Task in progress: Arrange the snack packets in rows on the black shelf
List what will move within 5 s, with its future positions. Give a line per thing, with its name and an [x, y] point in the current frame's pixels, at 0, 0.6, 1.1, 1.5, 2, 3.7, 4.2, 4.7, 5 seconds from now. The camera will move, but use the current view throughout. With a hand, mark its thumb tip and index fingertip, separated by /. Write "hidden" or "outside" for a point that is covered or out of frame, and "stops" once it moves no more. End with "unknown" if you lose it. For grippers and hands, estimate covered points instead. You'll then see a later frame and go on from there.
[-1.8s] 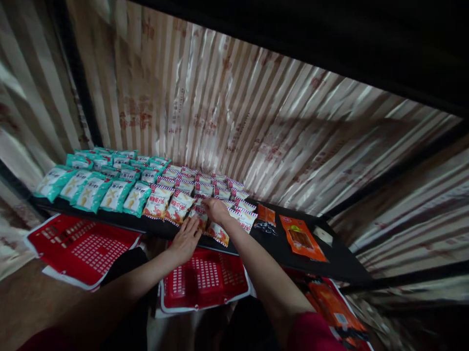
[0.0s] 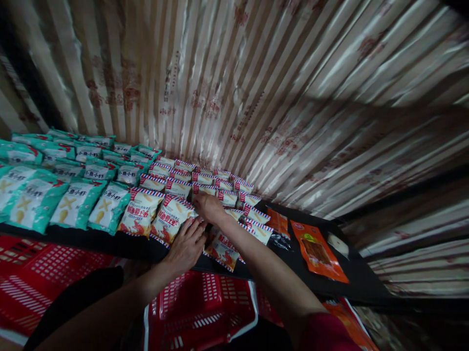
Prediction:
left hand: [204, 245]/[207, 238] [204, 244]/[208, 236] [206, 245]/[211, 235] [206, 243]/[210, 235] [209, 242]/[213, 233] [209, 235]/[213, 231] stops
right hand: [196, 202]/[194, 203] [206, 186]/[205, 186] [205, 185]/[204, 188] [203, 185]/[202, 189] [209, 174]/[207, 174] [208, 169]/[207, 171] [206, 169]/[207, 170] unknown

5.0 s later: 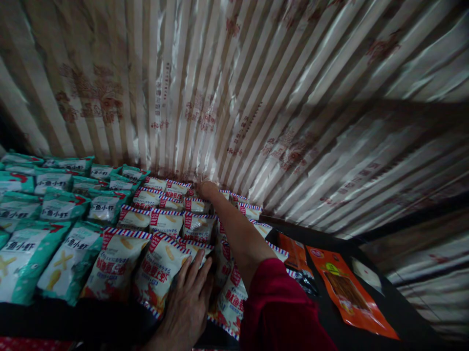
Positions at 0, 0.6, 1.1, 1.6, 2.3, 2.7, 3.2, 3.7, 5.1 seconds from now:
white and red snack packet with striped edges: [231, 306] [231, 306] [242, 297] [235, 303] [233, 292] [233, 292] [232, 288] stops
white and red snack packet with striped edges: [275, 310] [275, 310] [283, 316] [275, 303] stops
left hand: [207, 289]/[216, 279] [210, 295]/[217, 281] [242, 347]/[254, 324] outside outside outside outside/[222, 349] outside [191, 349]/[205, 337]
right hand: [197, 189]/[199, 190] [212, 185]/[209, 182] [313, 322]/[292, 292] outside/[266, 342] outside/[253, 323] outside/[256, 327] outside/[249, 317] outside/[251, 320] [254, 349]/[256, 312]

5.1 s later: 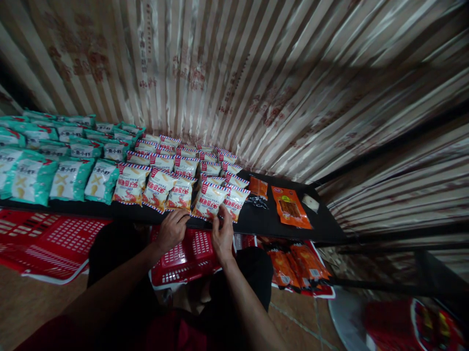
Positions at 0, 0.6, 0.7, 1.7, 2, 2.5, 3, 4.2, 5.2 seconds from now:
left hand: [183, 222]/[192, 218] [183, 221]/[191, 219] [183, 221]/[191, 219] [192, 186]/[192, 178] [191, 185]/[192, 178] [191, 186]/[192, 180] [191, 187]/[192, 180] [202, 204]/[210, 194] [205, 211]/[214, 202]
right hand: [217, 217]/[222, 206] [214, 211]/[226, 202] [213, 210]/[225, 201] [212, 208]/[221, 199] [212, 208]/[221, 198] [210, 207]/[217, 197] [208, 206]/[212, 196] [201, 163]/[193, 154] [217, 171]/[212, 171]

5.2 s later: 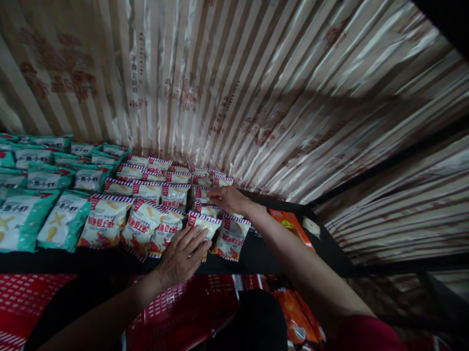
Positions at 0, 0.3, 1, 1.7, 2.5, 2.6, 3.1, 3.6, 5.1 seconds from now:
left hand: [199, 253]/[210, 242] [201, 257]/[211, 246] [199, 255]/[210, 245] [199, 254]/[210, 243] [199, 253]/[211, 243] [199, 253]/[211, 242] [203, 256]/[213, 244] [200, 191]/[205, 192] [193, 176]/[193, 180]
right hand: [212, 200]/[206, 200] [207, 208]/[203, 210] [202, 207]/[199, 209] [208, 193]/[203, 189] [202, 188]/[201, 189] [202, 188]/[201, 189] [201, 186]/[199, 189] [213, 180]/[207, 181] [203, 177]/[203, 178]

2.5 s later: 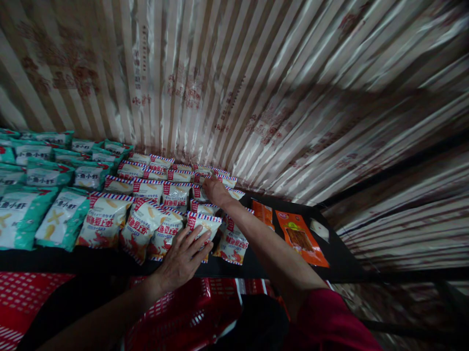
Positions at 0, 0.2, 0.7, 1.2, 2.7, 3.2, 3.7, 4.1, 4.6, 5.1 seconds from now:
left hand: [200, 256]/[212, 245] [201, 255]/[212, 245] [204, 259]/[215, 247] [202, 191]/[208, 191] [195, 175]/[195, 178] [194, 176]/[194, 179] [196, 174]/[195, 178] [196, 166]/[199, 169] [201, 171]/[201, 171] unknown
right hand: [205, 187]/[203, 188] [205, 187]/[203, 189] [203, 185]/[201, 189] [216, 179]/[210, 180] [206, 176]/[206, 177] [205, 177]/[204, 177] [209, 173]/[206, 174] [214, 168]/[210, 166] [210, 168]/[208, 164] [209, 167]/[208, 166]

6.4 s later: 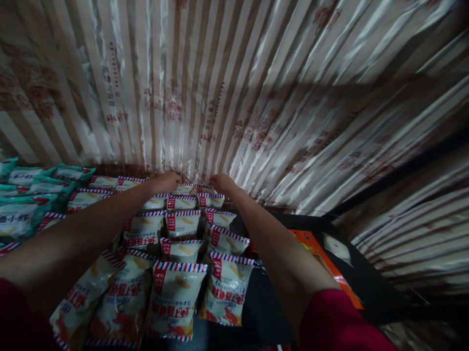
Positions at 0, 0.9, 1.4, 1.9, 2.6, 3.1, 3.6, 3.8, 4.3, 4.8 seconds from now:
left hand: [177, 185]/[182, 189] [197, 196]/[203, 196] unknown

